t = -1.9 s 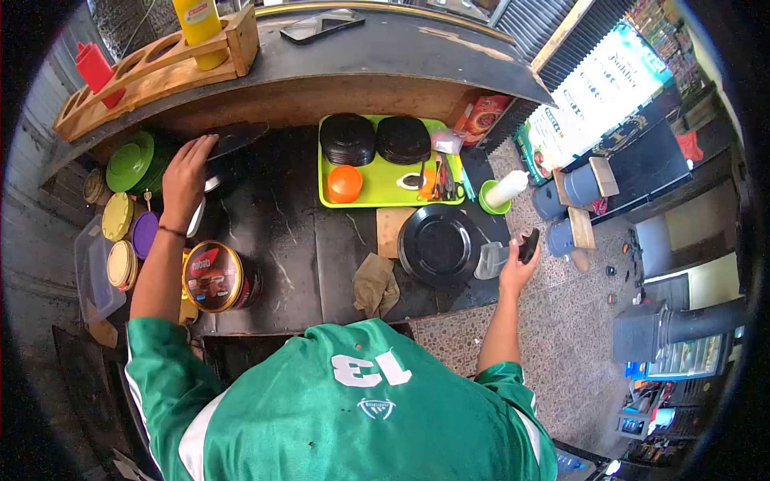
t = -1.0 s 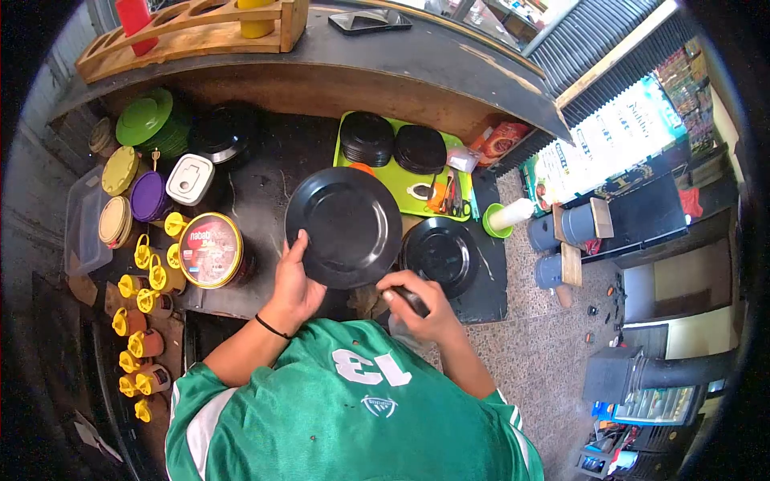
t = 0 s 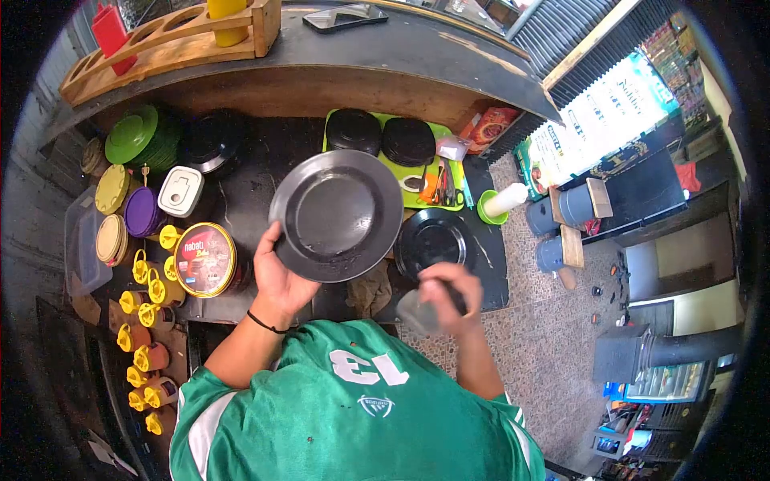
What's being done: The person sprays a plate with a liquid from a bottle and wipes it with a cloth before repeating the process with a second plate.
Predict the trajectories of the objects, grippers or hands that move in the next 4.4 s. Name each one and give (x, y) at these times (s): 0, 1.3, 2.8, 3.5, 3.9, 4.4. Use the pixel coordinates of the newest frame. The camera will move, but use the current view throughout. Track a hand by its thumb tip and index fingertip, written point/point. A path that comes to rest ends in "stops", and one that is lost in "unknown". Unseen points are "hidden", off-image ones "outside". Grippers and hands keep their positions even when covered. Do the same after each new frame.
black round plate: (336, 215) (287, 242) hidden (304, 228) (308, 226) (352, 191)
clear spray bottle with black trigger: (427, 307) (503, 270) stops
grey-brown cloth: (369, 291) (369, 291) (419, 275) (526, 268) (463, 251) (384, 229)
left hand: (280, 222)/(316, 209) (251, 250)/(279, 234) unknown
right hand: (428, 287)/(425, 278) (382, 289)/(393, 286) (458, 306)/(459, 258) (529, 288)/(529, 232) (495, 284)/(480, 231) (340, 268)/(344, 222)

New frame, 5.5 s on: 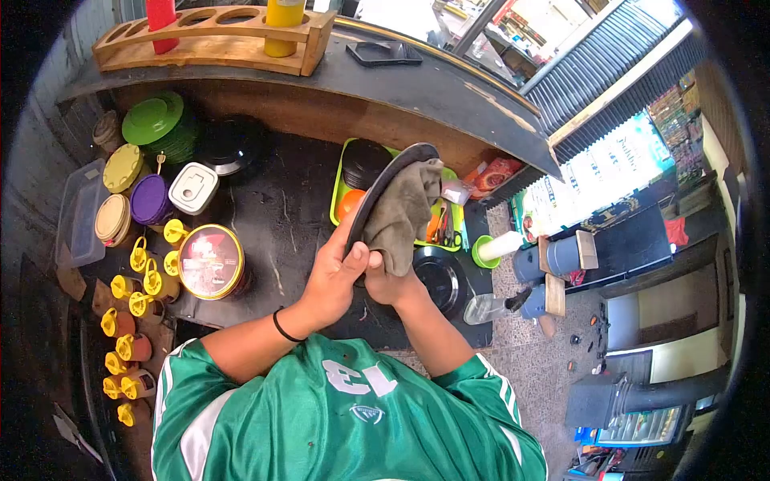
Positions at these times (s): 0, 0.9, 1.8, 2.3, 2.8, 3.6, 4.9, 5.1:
black round plate: (385, 192) (374, 194) (379, 241) (378, 214) (381, 194) (396, 219) (342, 208) (339, 197)
grey-brown cloth: (403, 214) (416, 198) (412, 193) (435, 184) (394, 273) (495, 214) (465, 300) (443, 302)
left hand: (364, 242)/(365, 203) (348, 239)/(352, 208) (341, 241)/(365, 221) (329, 260)/(353, 220) (321, 259)/(347, 221) (317, 204)/(348, 193) (297, 217)/(347, 200) (307, 224)/(356, 204)
right hand: (353, 256)/(356, 217) (376, 208)/(375, 196) (365, 241)/(378, 203) (383, 220)/(395, 195) (344, 344)/(341, 262) (495, 231)/(482, 194) (475, 363)/(427, 284) (442, 368)/(399, 295)

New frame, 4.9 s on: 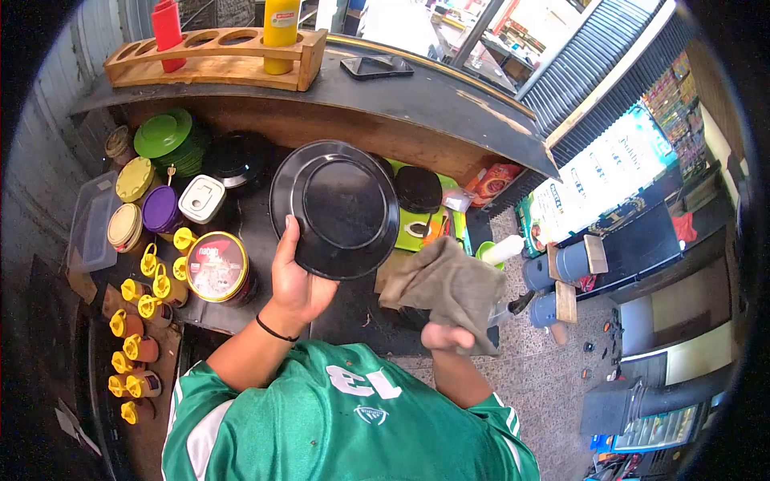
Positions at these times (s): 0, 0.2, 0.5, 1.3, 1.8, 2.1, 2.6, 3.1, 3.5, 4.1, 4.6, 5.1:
black round plate: (334, 209) (330, 199) (369, 225) (330, 182) (373, 207) (357, 210) (356, 198) (356, 190) (397, 257) (433, 290) stops
grey-brown cloth: (445, 286) (427, 293) (412, 241) (375, 282) (443, 207) (409, 196) (439, 179) (411, 264) (423, 329) (472, 341) (440, 311) (422, 335)
left hand: (291, 216)/(338, 201) (300, 222)/(347, 204) (339, 275)/(368, 252) (261, 203)/(333, 183) (309, 230)/(357, 215) (311, 228)/(350, 219) (316, 248)/(338, 220) (294, 204)/(352, 186) (354, 237)/(383, 238) (383, 270)/(389, 273) (299, 165)/(301, 165) (255, 187)/(261, 144)
right hand: (456, 348)/(410, 274) (427, 357)/(388, 288) (391, 273)/(378, 242) (361, 322)/(344, 287) (404, 241)/(418, 196) (352, 290)/(376, 203) (423, 194)/(436, 156) (400, 295)/(405, 267) (463, 309)/(454, 297) (448, 331)/(453, 328) (412, 316)/(415, 312) (413, 324)/(415, 323)

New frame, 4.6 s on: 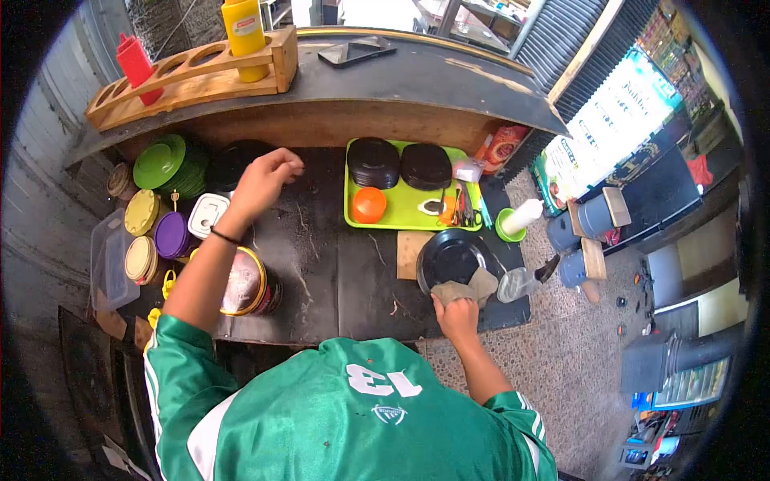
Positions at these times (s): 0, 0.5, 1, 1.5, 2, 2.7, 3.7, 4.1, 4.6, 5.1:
black round plate: (235, 166) (235, 166) (235, 166) (245, 169) (266, 179) (378, 278) (378, 287) (374, 287) (327, 311) (305, 318)
clear spray bottle with black trigger: (522, 281) (522, 281) (522, 281) (522, 281) (522, 281) (511, 317) (495, 356) (531, 332) (537, 293) (539, 304)
grey-brown cloth: (466, 289) (450, 317) (405, 296) (398, 301) (406, 309) stops
left hand: (294, 167)/(297, 167) (260, 194)/(257, 151) (249, 185)/(257, 155) (232, 165)/(243, 143) (240, 212)/(251, 182) (341, 286)/(360, 279) (343, 303)/(368, 297) (321, 305)/(357, 287) (297, 324)/(326, 302) (273, 339)/(293, 319)
right hand: (437, 299)/(439, 294) (437, 309)/(438, 308) (393, 309)/(404, 302) (416, 306)/(428, 316) (561, 272)/(592, 268) (514, 287)/(510, 281) (476, 333)/(472, 328) (521, 298)/(520, 289) (539, 275)/(561, 266) (450, 320)/(457, 319)

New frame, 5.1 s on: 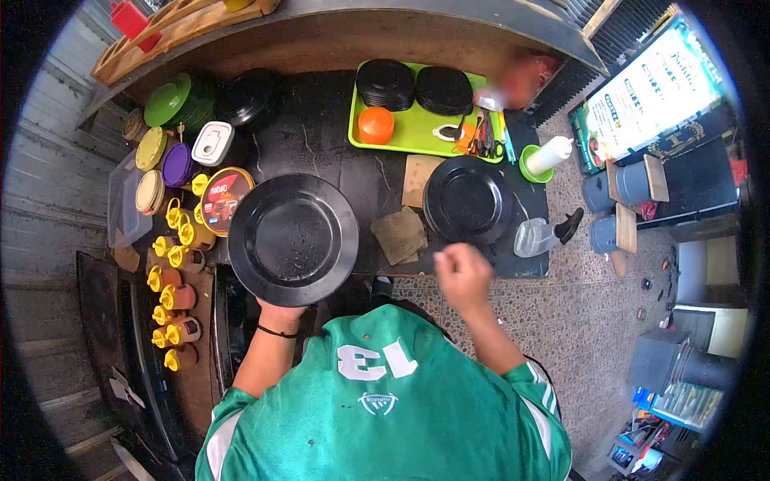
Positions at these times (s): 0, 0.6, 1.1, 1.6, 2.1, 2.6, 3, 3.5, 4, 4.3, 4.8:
black round plate: (292, 239) (284, 251) hidden hidden hidden (325, 241) (317, 246) (298, 252) (300, 247) (306, 238) (325, 215)
grey-brown cloth: (399, 236) (392, 234) (508, 173) (481, 163) (429, 226) (428, 222) (440, 234) (417, 166) (421, 215) (386, 189) (340, 168)
right hand: (445, 255)/(454, 256) (404, 232)/(412, 228) (630, 216)/(610, 170) (514, 144)/(490, 146) (454, 239)/(442, 223) (422, 246)/(430, 217) (485, 210)/(480, 181) (491, 168)/(488, 147) (456, 192)/(445, 165) (454, 173)/(443, 155) (314, 248)/(280, 214)

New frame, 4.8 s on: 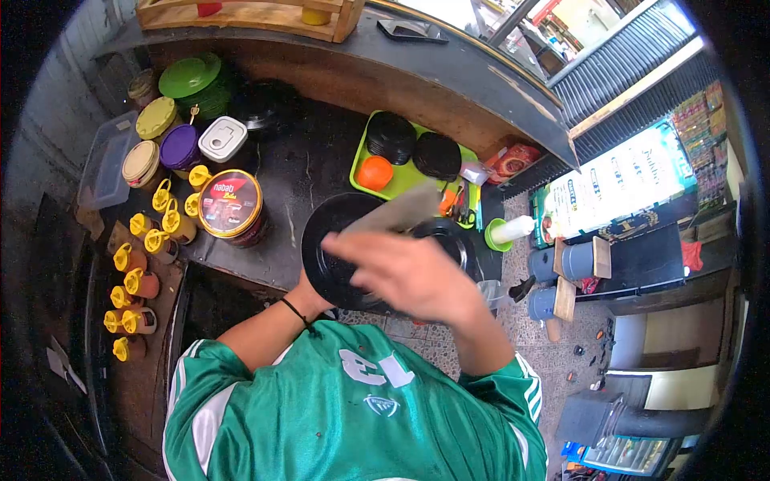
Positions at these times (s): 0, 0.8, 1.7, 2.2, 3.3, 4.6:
black round plate: (343, 244) (375, 210) (380, 206) (378, 181) (390, 178) (364, 132)
grey-brown cloth: (395, 213) (386, 186) (409, 156) (376, 187) (388, 167) (361, 185)
left hand: (350, 246)/(367, 225) (314, 192)/(383, 196) (347, 209)/(368, 204) (342, 194)/(372, 189) (363, 217)/(360, 180) (297, 187)/(331, 164)
right hand: (369, 271)/(347, 236) (370, 230)/(392, 198) (379, 176)/(418, 155) (346, 244)/(362, 195) (353, 232)/(358, 170) (331, 251)/(329, 208)

